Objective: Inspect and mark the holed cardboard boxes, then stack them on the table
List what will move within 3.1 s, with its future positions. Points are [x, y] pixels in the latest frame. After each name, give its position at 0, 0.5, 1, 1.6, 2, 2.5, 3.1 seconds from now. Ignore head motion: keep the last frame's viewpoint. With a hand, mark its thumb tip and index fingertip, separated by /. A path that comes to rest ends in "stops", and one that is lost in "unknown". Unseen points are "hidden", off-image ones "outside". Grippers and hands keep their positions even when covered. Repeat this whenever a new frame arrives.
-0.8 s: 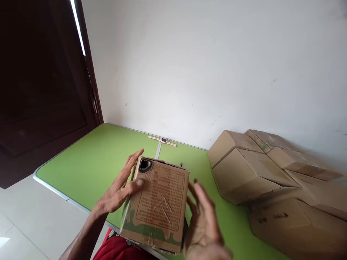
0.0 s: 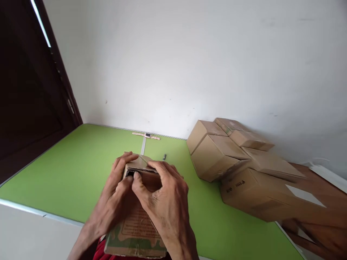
cardboard box with green print: [138, 211] [141, 185] [144, 181] [152, 186] [149, 187] [151, 187] [147, 187]
black and clear pen: [164, 157] [164, 157] [189, 149] [182, 155] [162, 150] [176, 143] [183, 156]
left hand: [130, 174]/[137, 159] [129, 174]/[125, 156] [131, 169]/[129, 152] [147, 181]/[149, 151] [146, 181]/[150, 150] [146, 181]/[149, 151] [135, 170]/[134, 152]
right hand: [140, 174]/[144, 166] [168, 165]/[171, 171] [180, 150]/[179, 160] [170, 165]/[166, 161] [164, 170]/[159, 166] [173, 165]/[169, 168] [180, 164]/[180, 169]

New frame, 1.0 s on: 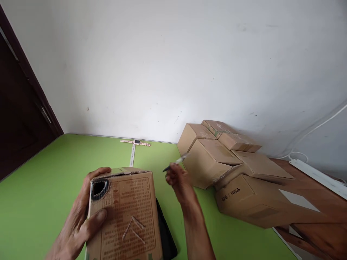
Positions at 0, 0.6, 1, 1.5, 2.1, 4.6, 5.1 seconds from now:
cardboard box with green print: [124, 215] [90, 244] [90, 230] [90, 233] [124, 234] hidden hidden
black and clear pen: [177, 162] [182, 213] [168, 212] [195, 204] [171, 169] [171, 186] [171, 186]
black smartphone: [166, 233] [166, 233] [166, 233] [166, 233] [166, 233] hidden [123, 217]
left hand: [105, 202]/[106, 173] [127, 213]/[129, 173] [127, 213]/[130, 172] [126, 215]/[129, 173] [110, 204]/[112, 174] unknown
right hand: [167, 161]/[168, 172] [153, 196]/[147, 192] [145, 204]/[138, 201] [156, 194]/[152, 199] [169, 175]/[171, 181] unknown

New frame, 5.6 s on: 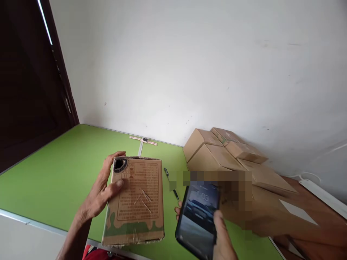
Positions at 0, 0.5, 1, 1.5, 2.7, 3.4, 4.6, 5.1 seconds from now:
cardboard box with green print: [136, 200] [140, 197] [143, 195] [119, 161] [88, 118] [86, 116] stops
flat cardboard box with white label: [271, 214] [271, 214] [271, 214] [271, 214] [271, 214] [271, 214] [264, 235] [196, 220]
black smartphone: [198, 219] [170, 206] [164, 205] stops
left hand: [122, 175]/[124, 155] [124, 174]/[125, 154] [123, 173]/[125, 153] [85, 151]/[93, 144] [96, 130]/[90, 127] [160, 163]/[151, 151] [190, 189]/[188, 175] unknown
right hand: [212, 204]/[185, 202] [167, 197]/[171, 212] [170, 206]/[171, 209] [112, 187]/[132, 159] [98, 133]/[101, 127] [245, 204]/[241, 202] unknown

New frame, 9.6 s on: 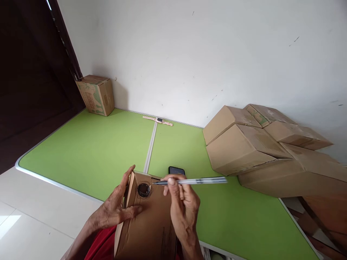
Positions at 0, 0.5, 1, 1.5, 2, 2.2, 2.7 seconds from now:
flat cardboard box with white label: [147, 218] [148, 210] [140, 200] [138, 193] [109, 177] [89, 158] [107, 158]
black and clear pen: [190, 181] [173, 149] [171, 150] [173, 153] stops
left hand: [139, 205]/[132, 165] [136, 198]/[129, 166] [127, 180]/[118, 158] [115, 173]/[113, 153] [101, 191]/[117, 173] unknown
right hand: [172, 178]/[166, 181] [171, 155]/[174, 154] [172, 153]/[174, 153] [150, 179]/[148, 167] [124, 161]/[120, 151] [100, 148]/[89, 150] [118, 179]/[125, 159]

